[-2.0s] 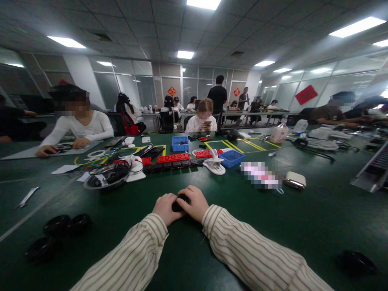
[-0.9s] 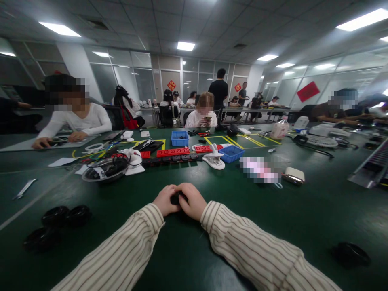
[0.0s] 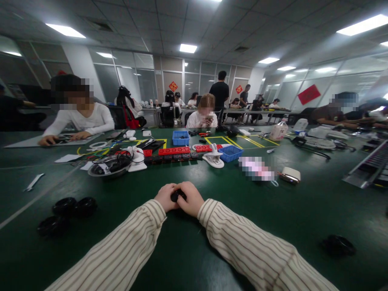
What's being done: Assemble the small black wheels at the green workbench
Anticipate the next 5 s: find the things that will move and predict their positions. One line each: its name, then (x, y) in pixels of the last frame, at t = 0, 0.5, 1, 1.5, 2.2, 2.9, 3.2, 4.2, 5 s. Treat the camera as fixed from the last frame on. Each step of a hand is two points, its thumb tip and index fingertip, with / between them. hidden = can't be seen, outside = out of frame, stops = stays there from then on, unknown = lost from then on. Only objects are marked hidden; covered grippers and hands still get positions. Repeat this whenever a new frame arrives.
right hand: (179, 197)/(175, 192) (176, 191)/(180, 183) (179, 199)/(173, 195) (173, 198)/(178, 189) (174, 199)/(173, 188) (181, 202)/(176, 198) (174, 199)/(177, 190) stops

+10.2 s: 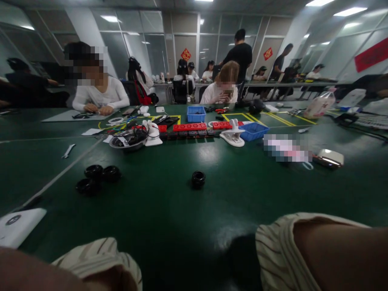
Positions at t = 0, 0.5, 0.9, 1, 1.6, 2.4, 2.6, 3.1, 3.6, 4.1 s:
small black wheel: (198, 179) (198, 179) (198, 179) (198, 179) (198, 179) (188, 179) (189, 178) (184, 183) (191, 176) (190, 179)

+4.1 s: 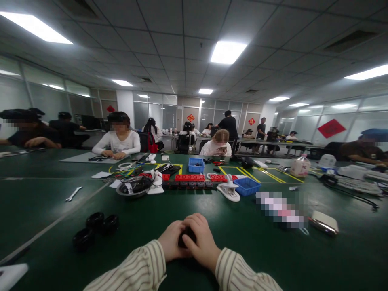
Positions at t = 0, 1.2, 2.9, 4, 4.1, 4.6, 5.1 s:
right hand: (186, 236)/(183, 229) (185, 231)/(190, 224) (188, 244)/(184, 235) (186, 245)/(183, 235) (187, 236)/(187, 226) (186, 241)/(188, 234) (187, 245)/(185, 237)

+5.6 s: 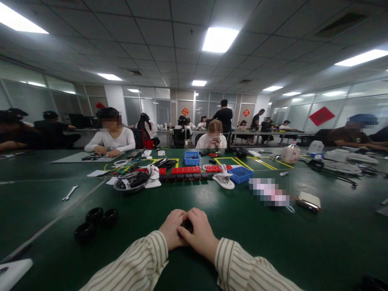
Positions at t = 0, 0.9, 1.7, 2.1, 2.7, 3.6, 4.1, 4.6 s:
right hand: (182, 227)/(186, 223) (184, 224)/(188, 220) (183, 222)/(188, 218) (187, 231)/(184, 230) (184, 218)/(190, 218) (183, 224)/(187, 218) (191, 233)/(186, 226) (185, 232)/(188, 219)

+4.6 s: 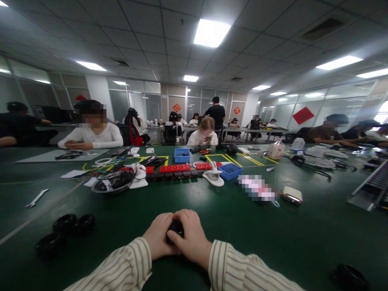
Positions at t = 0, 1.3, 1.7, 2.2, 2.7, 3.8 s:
left hand: (179, 250)/(179, 221) (178, 244)/(180, 227) (178, 246)/(182, 223) (177, 246)/(177, 227) (174, 250)/(183, 225) (178, 240)/(177, 223)
right hand: (170, 234)/(174, 221) (172, 235)/(173, 228) (172, 241)/(169, 232) (167, 238)/(174, 227) (173, 239)/(169, 231) (174, 227)/(173, 222)

